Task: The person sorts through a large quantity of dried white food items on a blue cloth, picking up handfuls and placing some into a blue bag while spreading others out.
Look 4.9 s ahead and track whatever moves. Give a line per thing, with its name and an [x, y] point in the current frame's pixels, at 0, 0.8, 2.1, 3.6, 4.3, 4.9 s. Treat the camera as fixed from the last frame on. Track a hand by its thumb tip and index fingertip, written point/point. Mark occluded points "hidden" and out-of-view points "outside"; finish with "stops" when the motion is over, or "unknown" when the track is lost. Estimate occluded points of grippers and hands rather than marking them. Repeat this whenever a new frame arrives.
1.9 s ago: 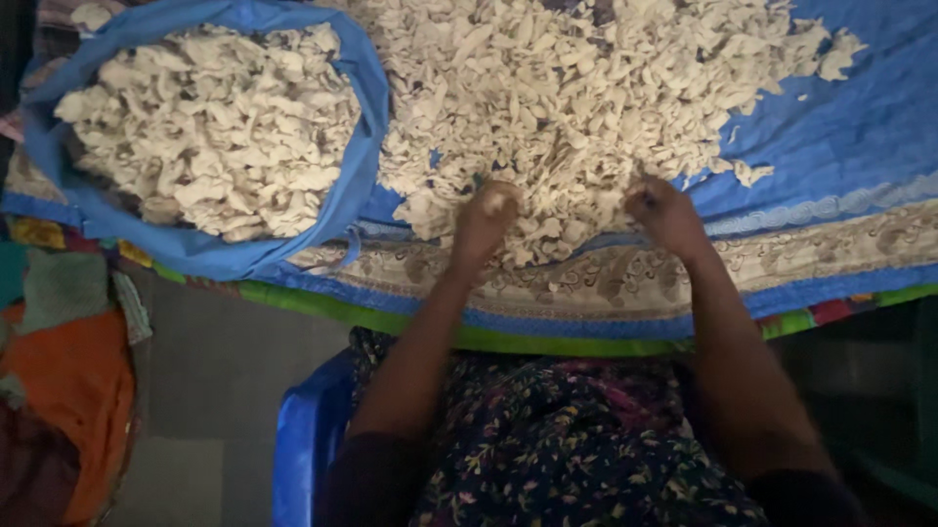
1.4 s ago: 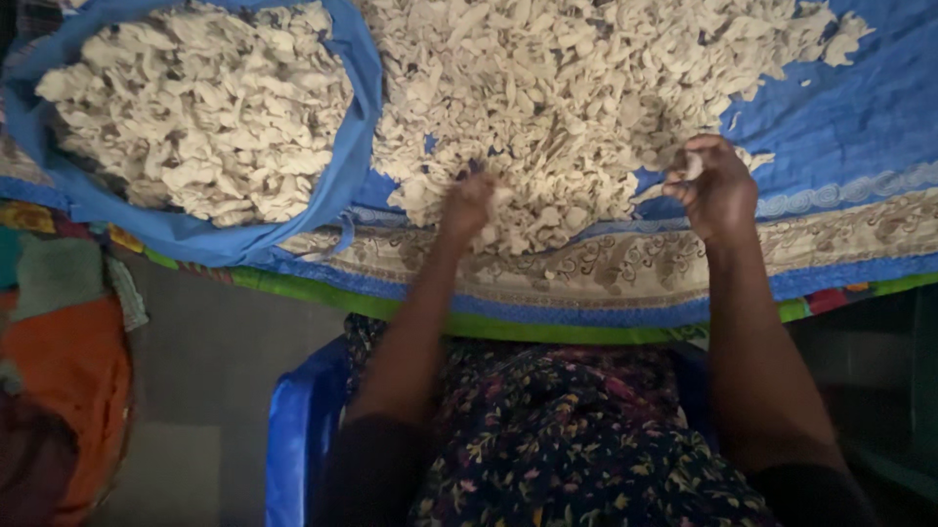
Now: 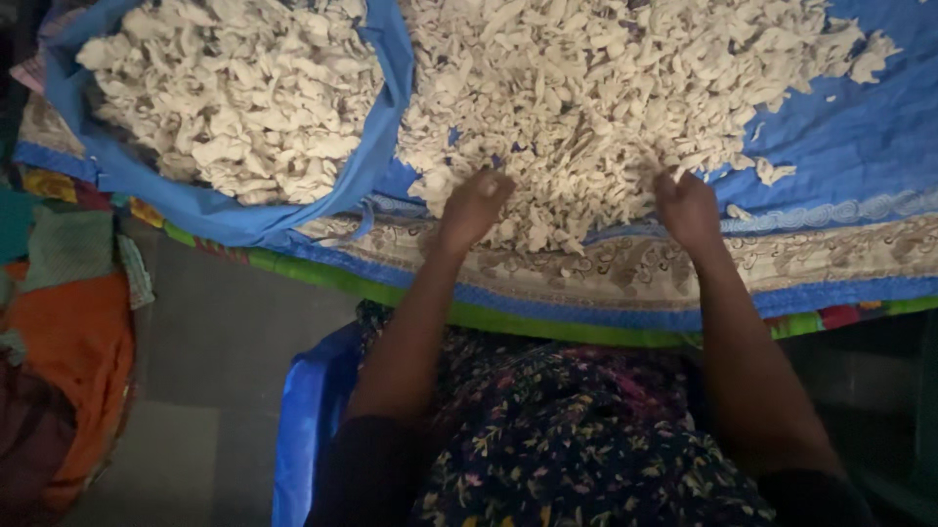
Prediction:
handful of dried white pieces: [488, 186] [501, 187] hidden [367, 208] [449, 207] [561, 191]
handful of dried white pieces: [679, 176] hidden hidden hidden hidden [603, 211]
left hand: [510, 185]/[504, 188] [508, 188]/[500, 185] [440, 204]/[429, 178] [372, 208]/[371, 197] [466, 197]/[457, 182] [556, 190]/[564, 177]
right hand: [658, 173]/[669, 193] [696, 223]/[704, 211] [586, 259]/[567, 235] [664, 174]/[658, 192] [670, 159]/[671, 170] [598, 224]/[600, 208]

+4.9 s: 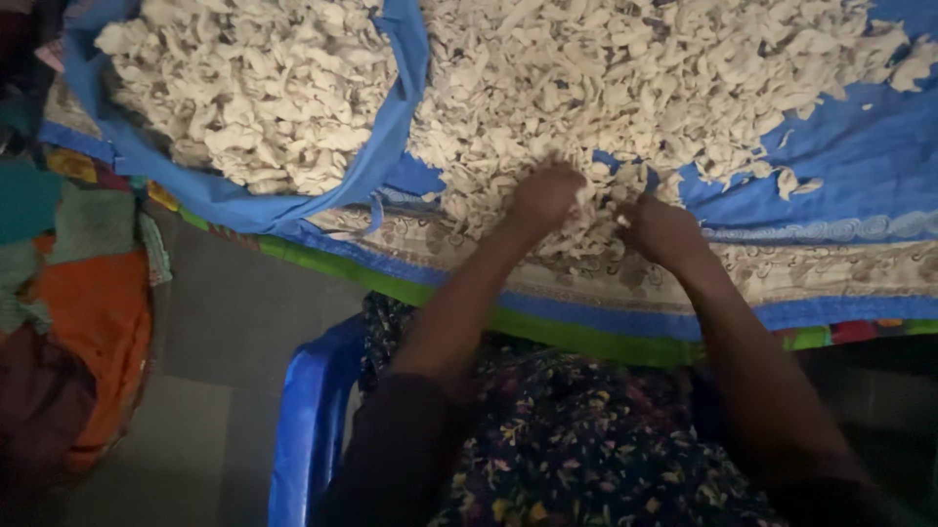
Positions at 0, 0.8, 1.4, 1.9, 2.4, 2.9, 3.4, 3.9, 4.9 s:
handful of dried white pieces: [580, 198] [575, 204] [478, 188] [456, 187] [460, 196] [465, 201] [492, 197] [537, 233] [634, 310]
handful of dried white pieces: [623, 220] [668, 188] [752, 184] [598, 225] [776, 193] [761, 196] [743, 200] [802, 198] [681, 206]
left hand: [576, 196]/[585, 183] [581, 194]/[586, 186] [496, 160]/[469, 141] [430, 148]/[457, 159] [462, 165]/[458, 164] [469, 178]/[461, 162] [508, 184]/[512, 171] [651, 352]/[653, 328] [637, 328]/[656, 316]
right hand: [616, 233]/[620, 216] [638, 178]/[626, 183] [739, 166]/[743, 154] [577, 235]/[564, 208] [758, 183]/[780, 176] [716, 182]/[720, 196] [723, 153]/[736, 134] [797, 192]/[826, 183] [656, 185]/[651, 184]

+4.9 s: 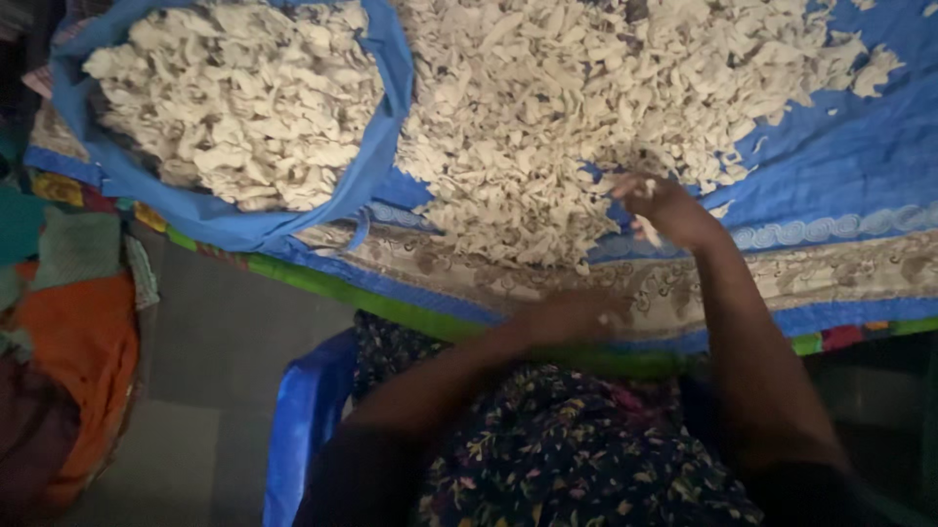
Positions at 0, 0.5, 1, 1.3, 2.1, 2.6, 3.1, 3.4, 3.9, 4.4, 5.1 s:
handful of dried white pieces: [607, 319] [445, 251] [457, 194] [499, 180] [569, 228] [542, 208] [555, 204] [562, 202] [587, 228] [593, 232] [490, 200]
handful of dried white pieces: [646, 217] [658, 219] [672, 221] [680, 222] [617, 232] [666, 229] [654, 238] [667, 228] [641, 233] [638, 225] [745, 195]
left hand: [610, 336]/[628, 324] [434, 216]/[452, 239] [471, 188]/[477, 177] [491, 173]/[499, 168] [592, 224]/[594, 218] [566, 205]/[564, 206] [568, 175]/[573, 156] [565, 195]/[562, 183] [598, 198]/[615, 193] [610, 217]/[606, 211] [501, 204]/[483, 187]
right hand: [621, 197]/[617, 196] [568, 156]/[568, 146] [657, 232]/[642, 210] [668, 221]/[667, 199] [595, 237]/[596, 213] [676, 197]/[659, 195] [649, 215]/[661, 216] [653, 218]/[654, 213] [626, 218]/[625, 221] [635, 211]/[634, 199] [719, 189]/[718, 179]

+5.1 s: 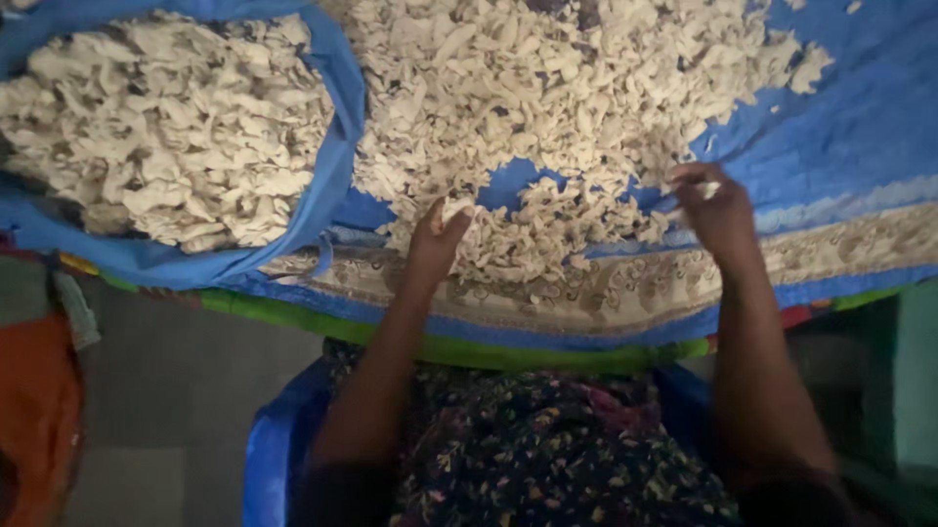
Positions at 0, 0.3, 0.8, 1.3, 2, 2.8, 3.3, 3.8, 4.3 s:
handful of dried white pieces: [456, 211] [456, 226] [429, 227] [431, 222] [437, 225] [425, 229] [436, 222] [481, 201] [458, 216]
handful of dried white pieces: [703, 192] [654, 155] [594, 197] [562, 187] [520, 175] [642, 209] [597, 218] [651, 238] [652, 241]
left hand: [467, 214]/[447, 197] [463, 230]/[468, 215] [447, 216]/[448, 214] [443, 211]/[449, 218] [450, 218]/[456, 212] [438, 217]/[444, 209] [452, 220]/[454, 210] [498, 210]/[490, 201] [464, 196]/[468, 181]
right hand: [679, 187]/[677, 177] [629, 157]/[638, 147] [569, 200]/[572, 203] [525, 268]/[498, 236] [505, 175]/[514, 157] [631, 175]/[625, 171] [570, 220]/[574, 220] [630, 214]/[624, 206] [641, 209]/[639, 205]

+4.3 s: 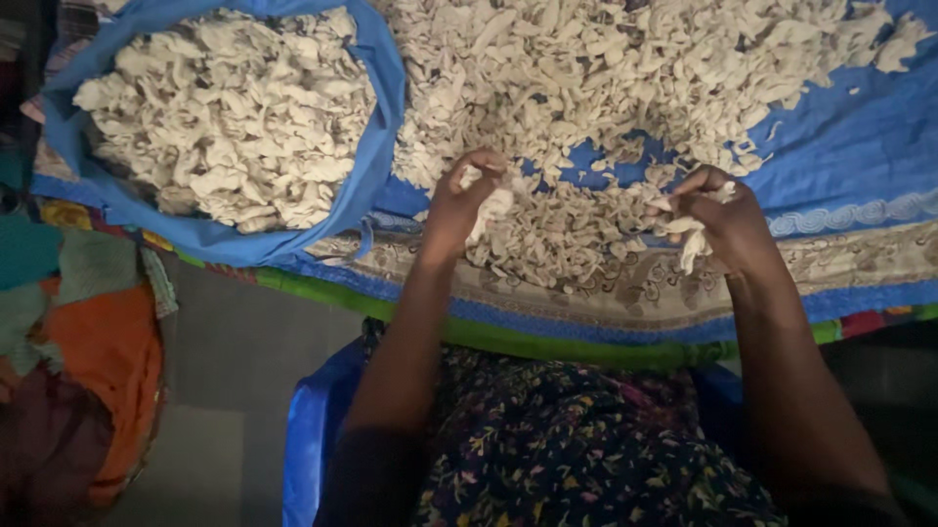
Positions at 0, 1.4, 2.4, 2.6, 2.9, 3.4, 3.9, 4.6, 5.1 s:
handful of dried white pieces: [487, 201] [488, 214] [426, 233] [432, 235] [430, 231] [483, 182] [541, 200] [530, 202] [529, 173]
handful of dried white pieces: [689, 233] [673, 224] [550, 166] [563, 175] [585, 189] [625, 215] [673, 246] [637, 250] [632, 254]
left hand: [494, 181]/[499, 166] [492, 190]/[483, 189] [398, 187]/[423, 209] [412, 193]/[433, 211] [413, 195]/[431, 205] [498, 174]/[506, 159] [541, 200]/[537, 196] [526, 194]/[521, 178] [505, 148]/[523, 113]
right hand: [679, 199]/[676, 195] [657, 194]/[661, 191] [546, 177]/[538, 161] [519, 146]/[496, 112] [518, 229]/[484, 199] [679, 253]/[642, 241] [663, 241]/[650, 221] [624, 252]/[616, 229] [616, 247]/[610, 231]

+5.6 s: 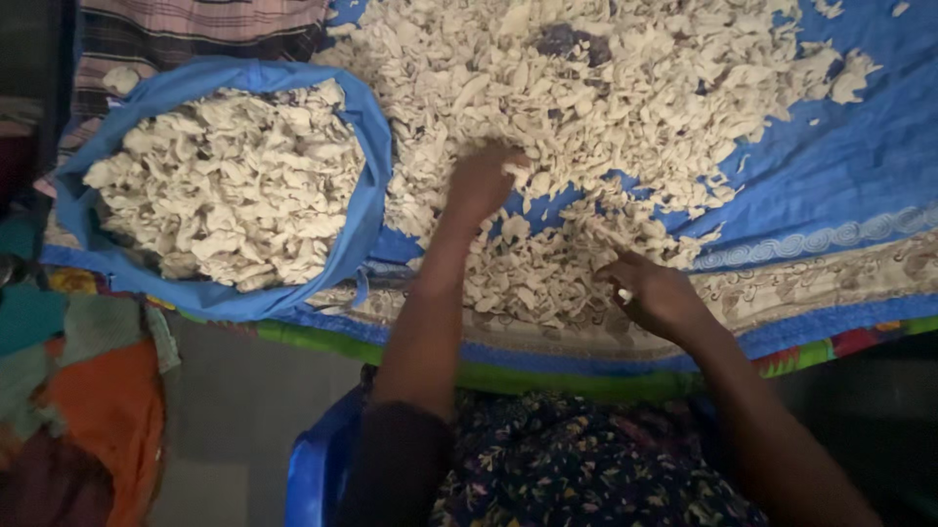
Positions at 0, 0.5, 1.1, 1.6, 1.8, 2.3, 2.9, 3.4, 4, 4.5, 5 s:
handful of dried white pieces: [516, 174] [501, 146] [520, 219] [573, 252] [494, 189] [551, 218] [626, 257] [670, 255] [283, 130] hidden hidden
handful of dried white pieces: [624, 294] [619, 296] [646, 285] [643, 295] [650, 296] [651, 289] [678, 258] [680, 264] [283, 130] hidden hidden
left hand: [509, 181]/[524, 164] [511, 156]/[504, 138] [532, 186]/[540, 185] [595, 240]/[592, 233] [505, 192]/[509, 176] [554, 222]/[552, 205] [625, 230]/[645, 205] [679, 281]/[691, 248] [304, 170]/[305, 137] [278, 185]/[224, 154] [220, 116]/[171, 103]
right hand: [613, 296]/[598, 275] [608, 291]/[594, 278] [629, 263]/[618, 253] [627, 280]/[612, 245] [626, 261]/[618, 248] [636, 252]/[628, 242] [719, 216]/[685, 204] [754, 230]/[688, 186] [709, 219]/[666, 226] [662, 237]/[640, 234] [622, 284]/[625, 286]

